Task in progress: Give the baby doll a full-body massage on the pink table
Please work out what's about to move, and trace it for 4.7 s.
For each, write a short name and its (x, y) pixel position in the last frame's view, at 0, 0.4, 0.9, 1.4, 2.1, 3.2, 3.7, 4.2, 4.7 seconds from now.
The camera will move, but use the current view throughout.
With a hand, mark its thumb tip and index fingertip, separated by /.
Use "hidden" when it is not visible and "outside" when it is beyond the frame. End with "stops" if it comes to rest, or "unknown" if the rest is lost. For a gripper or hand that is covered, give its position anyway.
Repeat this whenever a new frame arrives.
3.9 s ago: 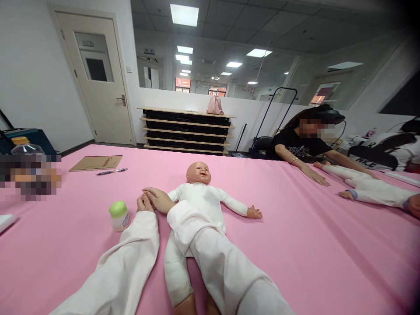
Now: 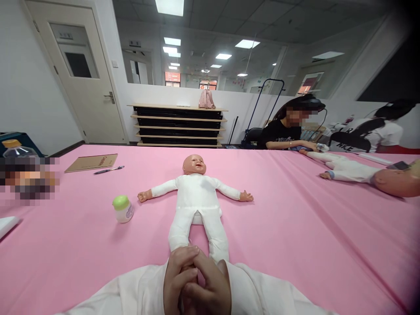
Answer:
right hand: (181, 282)/(180, 273) (188, 289)/(174, 267) (174, 308)/(170, 274) unknown

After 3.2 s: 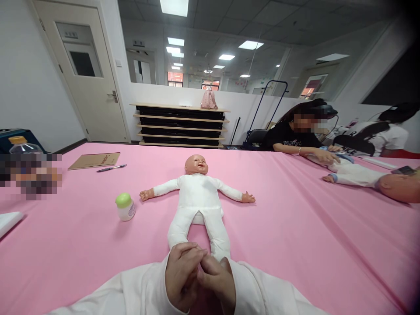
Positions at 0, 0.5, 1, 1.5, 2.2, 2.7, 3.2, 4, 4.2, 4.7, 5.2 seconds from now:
right hand: (197, 272)/(178, 252) (183, 298)/(177, 252) (191, 277)/(181, 257) (198, 265)/(178, 256) (222, 314)/(221, 270) (245, 313)/(234, 295) (257, 296)/(264, 269) (247, 309)/(252, 257) (246, 303)/(250, 259) (258, 304)/(248, 258) (231, 291)/(240, 257)

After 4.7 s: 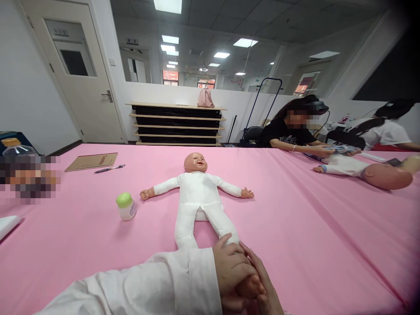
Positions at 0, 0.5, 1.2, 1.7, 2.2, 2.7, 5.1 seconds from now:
left hand: (250, 301)/(257, 281) (256, 307)/(251, 282) (254, 301)/(249, 285) (250, 306)/(253, 288) (255, 307)/(251, 287) (254, 295)/(243, 289) (255, 309)/(244, 291)
right hand: (261, 294)/(250, 251) (234, 284)/(243, 250) (244, 288)/(245, 255) (261, 292)/(246, 257) unknown

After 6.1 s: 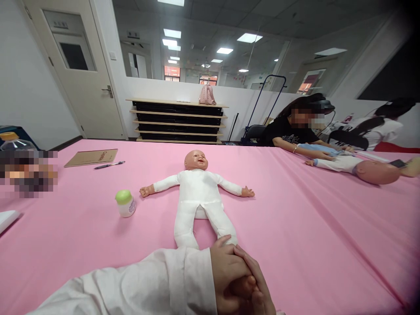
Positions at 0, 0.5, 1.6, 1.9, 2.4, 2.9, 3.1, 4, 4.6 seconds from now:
left hand: (247, 303)/(251, 285) (254, 313)/(245, 291) (244, 281)/(242, 286) (245, 287)/(242, 288) (248, 308)/(238, 302) (240, 269)/(239, 266) (190, 213)/(196, 206) (174, 217)/(178, 207) (176, 215)/(177, 209)
right hand: (260, 288)/(242, 254) outside/(235, 253) (263, 292)/(251, 251) (265, 287)/(254, 250) (261, 275)/(249, 247) (265, 273)/(251, 252) (255, 255)/(247, 240) (222, 199)/(216, 197) (221, 197)/(219, 192)

